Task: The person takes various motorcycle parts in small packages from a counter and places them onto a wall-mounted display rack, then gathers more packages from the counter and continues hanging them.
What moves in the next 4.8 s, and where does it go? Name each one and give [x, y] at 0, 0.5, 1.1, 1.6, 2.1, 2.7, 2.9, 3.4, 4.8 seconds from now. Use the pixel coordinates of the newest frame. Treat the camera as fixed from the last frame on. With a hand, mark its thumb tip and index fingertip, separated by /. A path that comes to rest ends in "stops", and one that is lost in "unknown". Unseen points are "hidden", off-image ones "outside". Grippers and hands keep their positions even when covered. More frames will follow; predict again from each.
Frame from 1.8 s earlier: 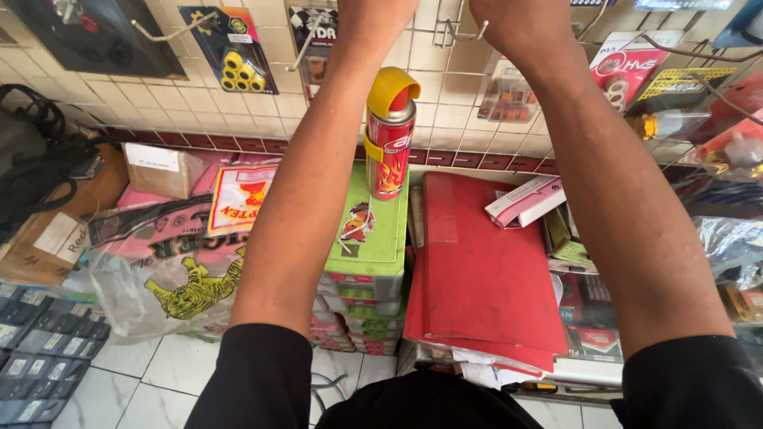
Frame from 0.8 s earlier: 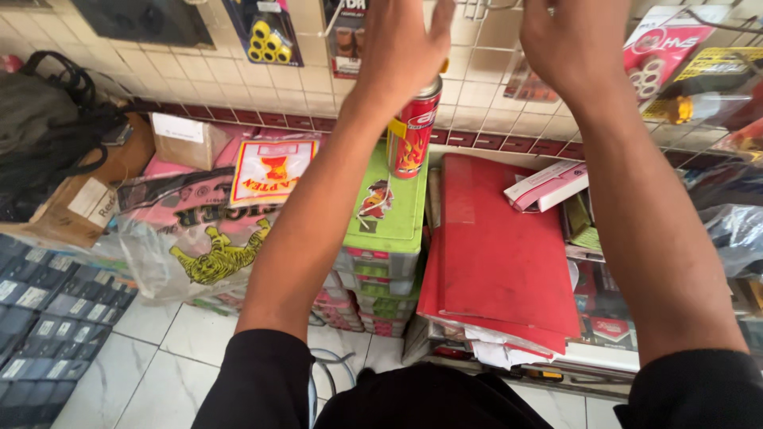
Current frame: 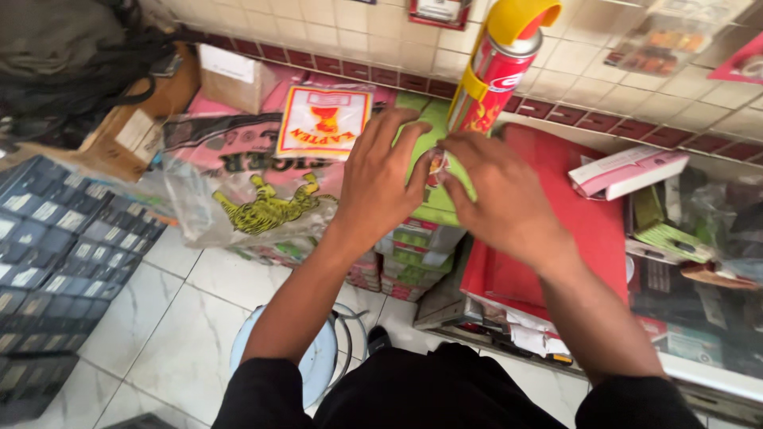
left hand: [429, 157]/[427, 127] [402, 239]/[392, 206] [424, 408]/[403, 389] outside outside outside outside outside outside
right hand: [447, 180]/[444, 144] [430, 270]/[425, 217] [457, 423]/[428, 385] outside outside outside outside outside outside

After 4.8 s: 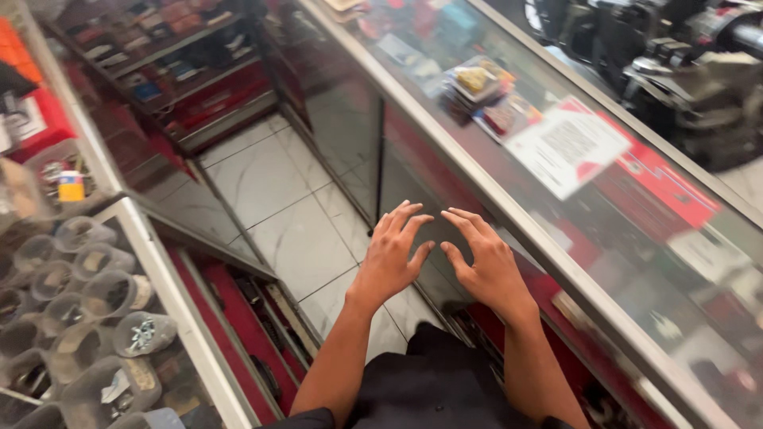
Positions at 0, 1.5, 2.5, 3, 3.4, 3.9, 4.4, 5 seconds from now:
blister pack of yellow roller weights: [475, 80] [475, 80] [479, 77] [458, 73] [445, 79] [439, 85] [455, 115] [557, 252]
left hand: [431, 244]/[429, 217] [405, 74]/[409, 49] [462, 71]/[460, 49] [441, 58]/[445, 33] [440, 30]/[442, 48] [425, 37]/[431, 53] [452, 66]/[457, 85] [558, 221]/[560, 235]
right hand: [445, 246]/[444, 212] [403, 79]/[410, 52] [453, 76]/[475, 64] [446, 60]/[462, 52] [439, 63]/[441, 62] [435, 74]/[435, 71] [459, 103]/[459, 98] [569, 253]/[574, 251]

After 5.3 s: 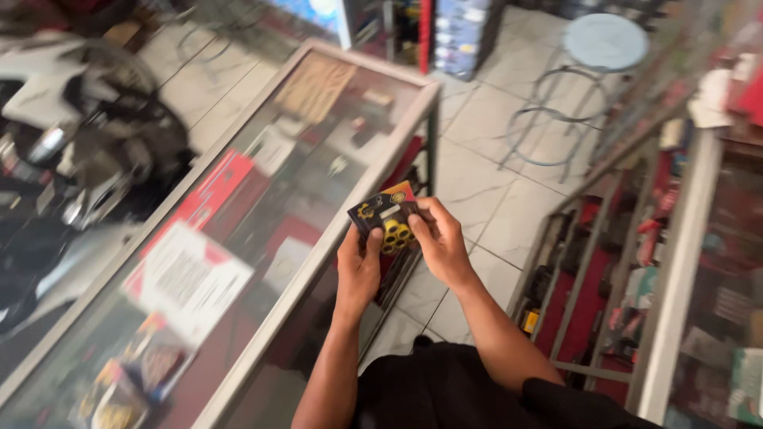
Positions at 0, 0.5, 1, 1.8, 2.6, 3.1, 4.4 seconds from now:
blister pack of yellow roller weights: [386, 218] [526, 173] [589, 103] [648, 54] outside outside outside
left hand: [378, 229]/[379, 213] [503, 183]/[502, 183] [562, 115]/[564, 111] [622, 60]/[625, 61] [718, 5]/outside outside outside
right hand: [411, 215]/[404, 207] [549, 184]/[544, 176] [609, 119]/[607, 113] [660, 76]/[658, 71] outside outside outside

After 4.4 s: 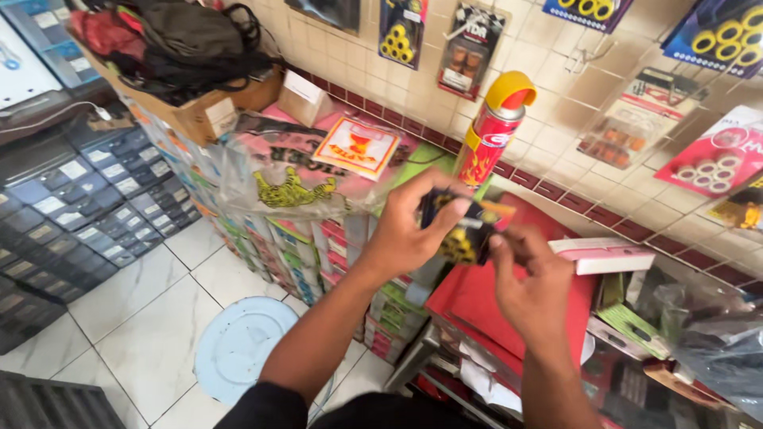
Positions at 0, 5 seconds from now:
left hand: [464, 205]/[460, 196] outside
right hand: [498, 240]/[499, 235] [486, 14]/outside

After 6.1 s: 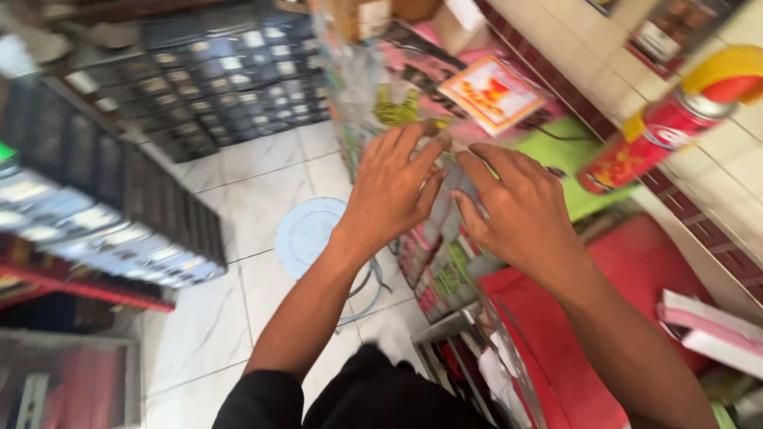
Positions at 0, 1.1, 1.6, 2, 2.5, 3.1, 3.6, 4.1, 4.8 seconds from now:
left hand: [439, 176]/[447, 143] outside outside outside outside unknown
right hand: [460, 196]/[462, 154] outside outside outside outside unknown

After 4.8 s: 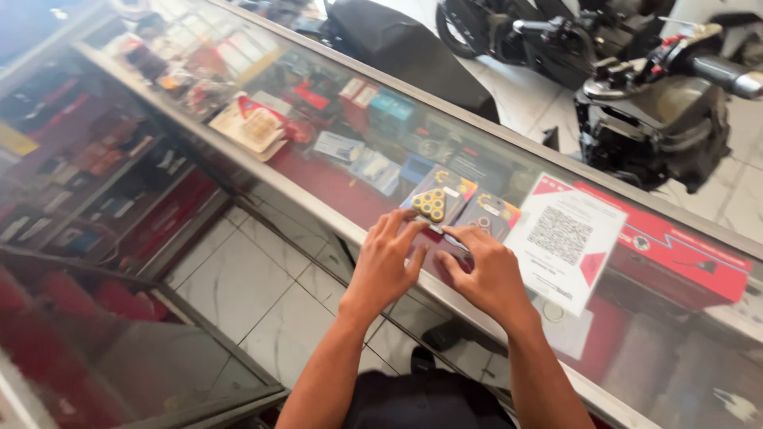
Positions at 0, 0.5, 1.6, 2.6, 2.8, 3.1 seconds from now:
blister pack of yellow roller weights: [436, 199] [436, 199] [426, 201] [417, 212] [418, 216] [423, 215]
left hand: [424, 252]/[428, 226] [435, 204]/[430, 177] [418, 189]/[416, 179] [396, 194]/[402, 196] [392, 195]/[402, 192] [396, 197]/[408, 192]
right hand: [442, 257]/[447, 231] [438, 224]/[450, 204] [430, 215]/[455, 187] [429, 218]/[449, 196] stops

